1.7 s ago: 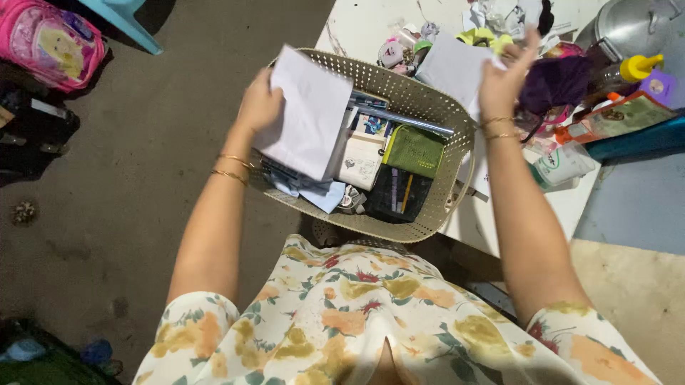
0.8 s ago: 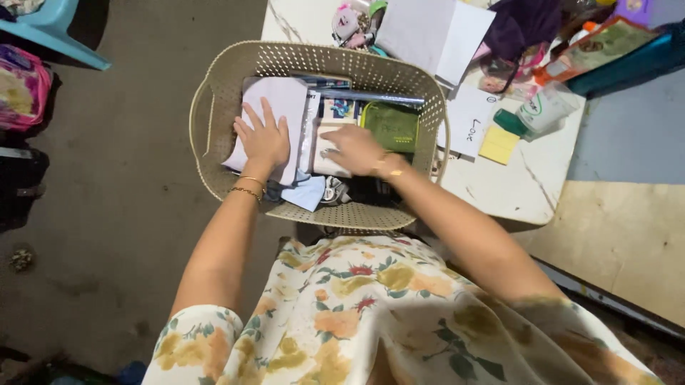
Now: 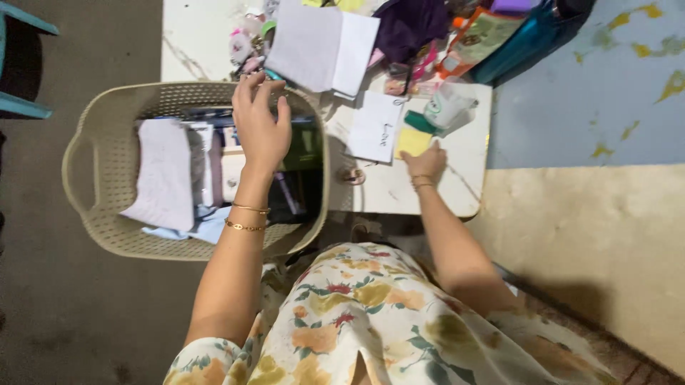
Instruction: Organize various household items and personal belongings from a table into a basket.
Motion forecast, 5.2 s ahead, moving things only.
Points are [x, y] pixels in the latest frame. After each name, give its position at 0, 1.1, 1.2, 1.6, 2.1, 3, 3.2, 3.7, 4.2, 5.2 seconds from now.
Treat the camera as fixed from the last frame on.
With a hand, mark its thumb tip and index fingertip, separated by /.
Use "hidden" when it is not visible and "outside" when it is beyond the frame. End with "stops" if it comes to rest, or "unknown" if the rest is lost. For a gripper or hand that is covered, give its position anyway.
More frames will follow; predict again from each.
yellow sticky note pad: [412, 142] [233, 149] [242, 146] [246, 135] [236, 134] stops
clear plastic container: [449, 109] [449, 109] [449, 109] [449, 109] [438, 124] [432, 122] [428, 113] stops
dark purple cloth: [412, 27] [412, 27] [412, 27] [412, 27] [412, 27] [412, 27] [412, 27] outside [357, 0] [274, 17]
left hand: [282, 99]/[280, 86] [212, 134]/[200, 128] [223, 132]/[217, 129] [263, 144]/[234, 125] [241, 124]/[217, 109] [296, 91]/[302, 81] [307, 70]/[313, 61] [331, 23]/[341, 7] outside/[330, 3] outside
right hand: [401, 153]/[437, 142] [285, 123]/[280, 102] [306, 113]/[302, 96] [462, 117]/[463, 105] [430, 148]/[438, 126] [440, 120]/[447, 100] [420, 76]/[415, 66] outside outside outside/[384, 1]

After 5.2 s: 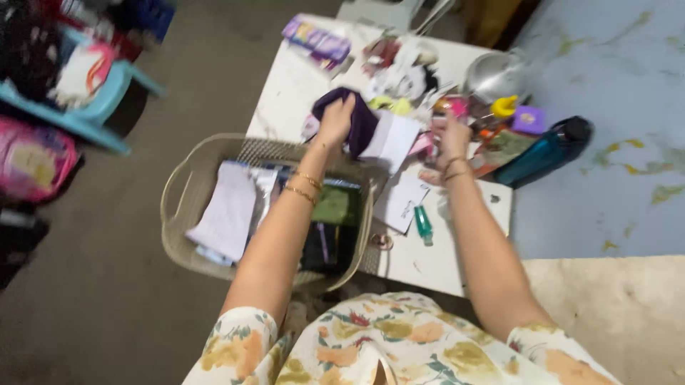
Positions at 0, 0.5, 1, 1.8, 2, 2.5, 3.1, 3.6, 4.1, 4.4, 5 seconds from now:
dark purple cloth: [351, 118] [395, 128] [395, 123] [281, 232] [290, 251] [286, 247] [290, 252] stops
beige perforated plastic basket: [270, 214] [270, 214] [270, 214] [270, 214] [270, 214] [270, 214] [301, 220] [282, 217] [277, 200] stops
purple princess pencil case: [316, 38] [316, 38] [316, 38] [316, 38] [316, 38] [316, 38] [316, 38] [316, 38] [328, 42] [338, 56] [329, 78]
white and magenta Dove box: [321, 62] [321, 62] [321, 62] [321, 62] [321, 62] [321, 62] [321, 62] [321, 62] [321, 62] [321, 62] [328, 48]
left hand: [352, 95]/[352, 106] [390, 99]/[399, 106] [374, 118]/[371, 107] [257, 251]/[241, 224] [263, 254]/[255, 233] [159, 220]/[155, 219] [135, 130]/[136, 115] [167, 47]/[175, 43] [275, 21]/[292, 1] [297, 33]/[317, 10] [293, 44]/[314, 37]
right hand: [450, 109]/[434, 120] [430, 136]/[412, 146] [422, 130]/[422, 116] [306, 233]/[304, 208] [301, 260]/[302, 230] [270, 274]/[263, 258] [356, 255]/[387, 248] [295, 227]/[324, 217] [190, 113]/[204, 110] [251, 41]/[261, 47] [306, 43]/[319, 60]

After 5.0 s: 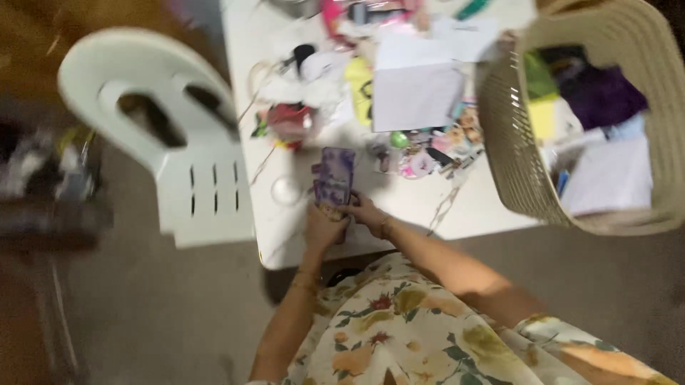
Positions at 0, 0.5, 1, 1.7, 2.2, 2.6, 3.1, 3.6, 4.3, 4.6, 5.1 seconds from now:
dark purple cloth: [603, 94] [603, 94] [603, 94] [603, 94] [603, 94] [603, 94] [610, 92] outside [611, 77] [591, 97] [593, 116]
purple princess pencil case: [335, 182] [402, 129] [560, 35] [545, 79] [643, 70] [608, 87] [602, 89] [601, 103] outside stops
white and magenta Dove box: [320, 184] [377, 104] [644, 71] [535, 59] [562, 54] stops
left hand: [351, 218]/[319, 202] [407, 186]/[372, 149] [593, 82]/[541, 66] [582, 113]/[536, 103] [615, 123]/[595, 70] [570, 125]/[602, 74] [566, 124]/[585, 76] [567, 134]/[587, 81] [682, 58]/[676, 48] [606, 88]/[602, 77] [601, 133]/[602, 115]
right hand: [338, 203]/[338, 189] [412, 147]/[422, 127] outside [543, 59]/[530, 57] outside/[630, 60] [664, 101]/[663, 85] [634, 75]/[644, 72] outside [666, 80]/[620, 93] [665, 99]/[619, 91] [629, 130]/[640, 101]

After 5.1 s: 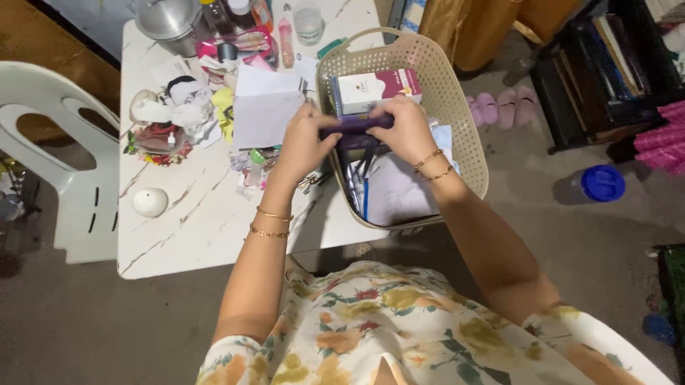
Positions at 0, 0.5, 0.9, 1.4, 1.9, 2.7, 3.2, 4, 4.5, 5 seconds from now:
dark purple cloth: [356, 129] [449, 116] [420, 68] hidden hidden hidden hidden hidden hidden hidden
white sock: [173, 111] [173, 111] [173, 111] [173, 111] [173, 111] [173, 111] [182, 102] [211, 135] [225, 129] [222, 130]
left hand: [337, 139]/[336, 124] [375, 127]/[376, 116] [364, 123]/[364, 116] [312, 125]/[316, 118] [257, 166]/[257, 159] [225, 166]/[227, 164] [172, 111]/[173, 87] [203, 148]/[199, 130] [176, 78]/[176, 63] [153, 81]/[157, 67]
right hand: [371, 138]/[370, 113] [442, 115]/[448, 91] [425, 86]/[424, 81] [417, 102]/[410, 88] [372, 152]/[347, 111] [339, 88]/[330, 55] [227, 124]/[219, 109] [200, 132]/[209, 118] [234, 137]/[230, 110] [229, 128]/[232, 111]

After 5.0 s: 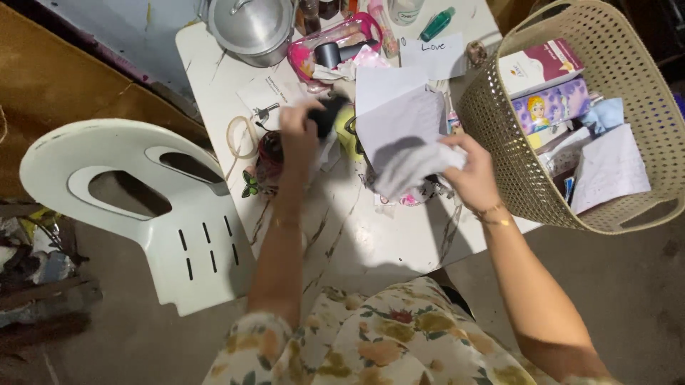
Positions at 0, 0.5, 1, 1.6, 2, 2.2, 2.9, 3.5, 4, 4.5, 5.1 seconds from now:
white sock: [417, 167] [373, 156] [336, 167] [371, 194] [377, 165] [390, 187] [324, 297] [328, 263] [326, 270] stops
black rolled sock: [326, 112] [343, 164] [347, 163] [353, 161] [321, 148] [352, 166] [298, 308] [313, 241] [308, 243] stops
coiled red and black cables: [271, 148] [271, 148] [271, 148] [271, 148] [271, 148] [271, 148] [271, 148] [271, 148] [275, 150] [310, 128] [229, 181]
left hand: [309, 122]/[317, 105] [375, 171]/[368, 149] [323, 163]/[320, 146] [375, 194]/[374, 185] [353, 174]/[351, 156] [379, 197]/[379, 177] [322, 311]/[284, 325] [312, 248]/[292, 232] [255, 260]/[248, 248] [285, 173]/[251, 158] [234, 183]/[216, 175]
right hand: [439, 166]/[440, 145] [375, 157]/[374, 139] [416, 145]/[425, 122] [391, 195]/[364, 162] [420, 170]/[416, 155] [410, 201]/[403, 150] [380, 244]/[370, 236] [291, 143]/[295, 142] [275, 136]/[278, 131] [318, 107]/[318, 95] [347, 154]/[341, 138]

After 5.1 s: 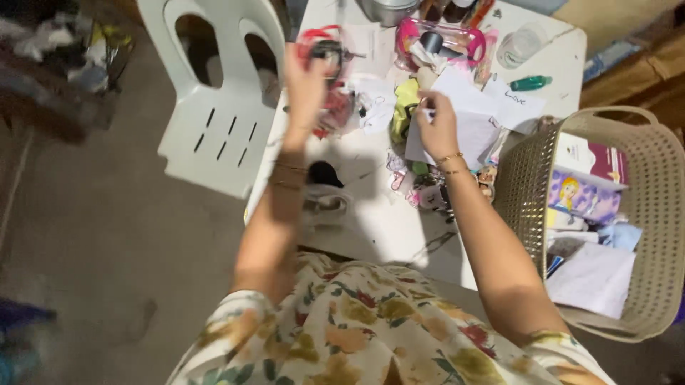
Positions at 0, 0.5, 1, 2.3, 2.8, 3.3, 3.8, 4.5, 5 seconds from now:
coiled red and black cables: [323, 53] [242, 155] [302, 133] [495, 118] [331, 128] outside outside outside outside
reddish item in clear plastic bag: [336, 109] [321, 106] [357, 78] [547, 261] hidden hidden hidden hidden hidden
left hand: [325, 59]/[316, 43] [232, 155]/[228, 144] [290, 129]/[292, 129] [491, 114]/[498, 98] [326, 138]/[321, 123] outside outside outside outside
right hand: [417, 109]/[423, 92] [321, 129]/[321, 99] [379, 82]/[380, 89] [585, 270]/[587, 265] [454, 175]/[440, 159] outside outside outside outside

